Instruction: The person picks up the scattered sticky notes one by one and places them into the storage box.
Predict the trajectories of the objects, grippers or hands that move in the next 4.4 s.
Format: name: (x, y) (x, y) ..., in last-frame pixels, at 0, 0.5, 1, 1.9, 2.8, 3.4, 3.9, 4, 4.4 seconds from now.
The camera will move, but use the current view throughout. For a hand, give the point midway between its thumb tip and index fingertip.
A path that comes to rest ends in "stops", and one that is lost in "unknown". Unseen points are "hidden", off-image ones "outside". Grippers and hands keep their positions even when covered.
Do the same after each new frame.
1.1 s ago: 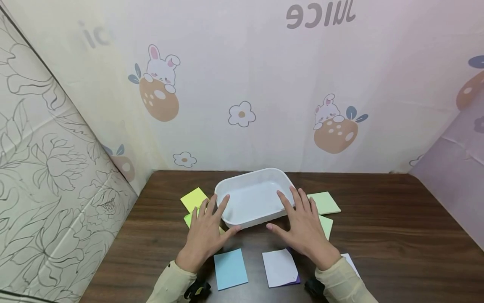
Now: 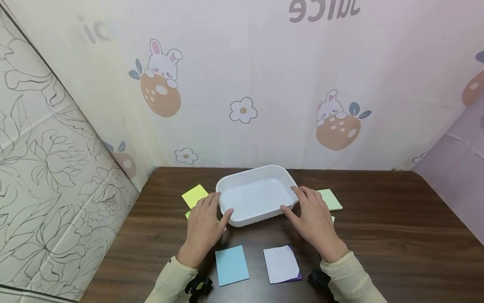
left hand: (232, 203) (231, 202) (227, 201) (229, 199) (228, 198) (228, 195) (228, 194) stops
right hand: (295, 199) (297, 197) (299, 192) (304, 187) (306, 192) (307, 195) (308, 200) stops

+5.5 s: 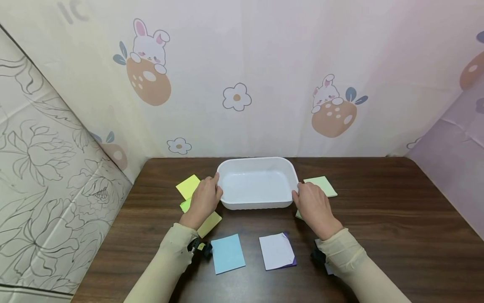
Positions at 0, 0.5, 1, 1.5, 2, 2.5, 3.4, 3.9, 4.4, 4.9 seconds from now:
left hand: (225, 181) (225, 180) (225, 179) (225, 178) (230, 179) (236, 181) (254, 185) (260, 190) (267, 194) (274, 198)
right hand: (305, 196) (304, 196) (303, 193) (302, 187) (300, 189) (303, 189) (313, 187) (318, 188) (323, 187) (326, 188)

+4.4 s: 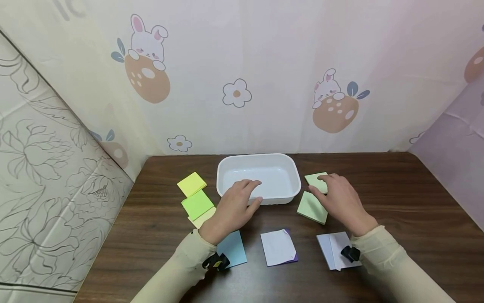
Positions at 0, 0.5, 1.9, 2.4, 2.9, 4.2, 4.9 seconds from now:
left hand: (268, 191) (275, 195) (294, 203) (298, 204) (300, 207) (306, 206) (308, 204)
right hand: (324, 184) (327, 185) (337, 193) (335, 193) (336, 191) (340, 184) (338, 175)

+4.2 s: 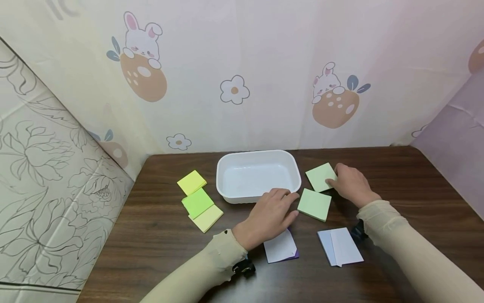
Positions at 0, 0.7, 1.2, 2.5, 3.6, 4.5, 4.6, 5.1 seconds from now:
pale green sticky note pad: (321, 178) (321, 175) (321, 173) (323, 169) (308, 171) (297, 174) (295, 174) (292, 170)
left hand: (305, 204) (308, 201) (310, 200) (310, 196) (302, 188) (289, 182) (288, 182) (282, 180)
right hand: (340, 180) (338, 171) (337, 167) (340, 162) (325, 163) (311, 167) (310, 167) (308, 163)

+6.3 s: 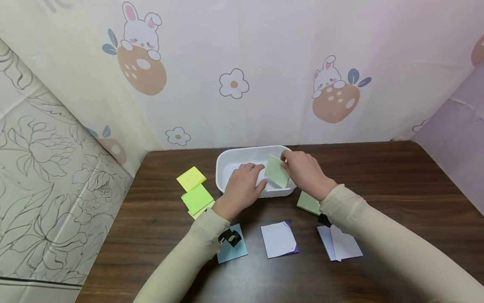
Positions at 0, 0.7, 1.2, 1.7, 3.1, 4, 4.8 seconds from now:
pale green sticky note pad: (278, 171) (276, 175) (274, 176) (270, 179) (265, 181) stops
left hand: (272, 174) (269, 174) (265, 175) stops
right hand: (289, 164) (286, 169) (287, 170) (288, 173) (281, 175) (278, 173) (275, 174)

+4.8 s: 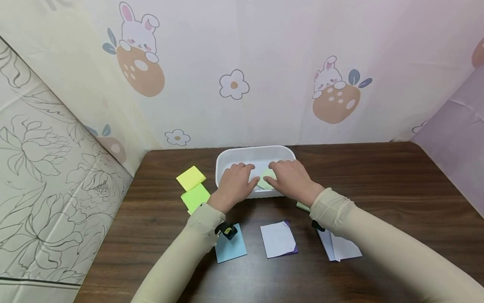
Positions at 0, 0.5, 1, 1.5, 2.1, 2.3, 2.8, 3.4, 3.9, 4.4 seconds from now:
left hand: (264, 174) (261, 173) (259, 172) (254, 170) (247, 169) (244, 169) (234, 167) (222, 167) (214, 166) (207, 166)
right hand: (275, 174) (272, 175) (266, 177) (261, 179) (259, 181) (258, 182) (254, 183) (249, 183) (242, 183) (236, 186)

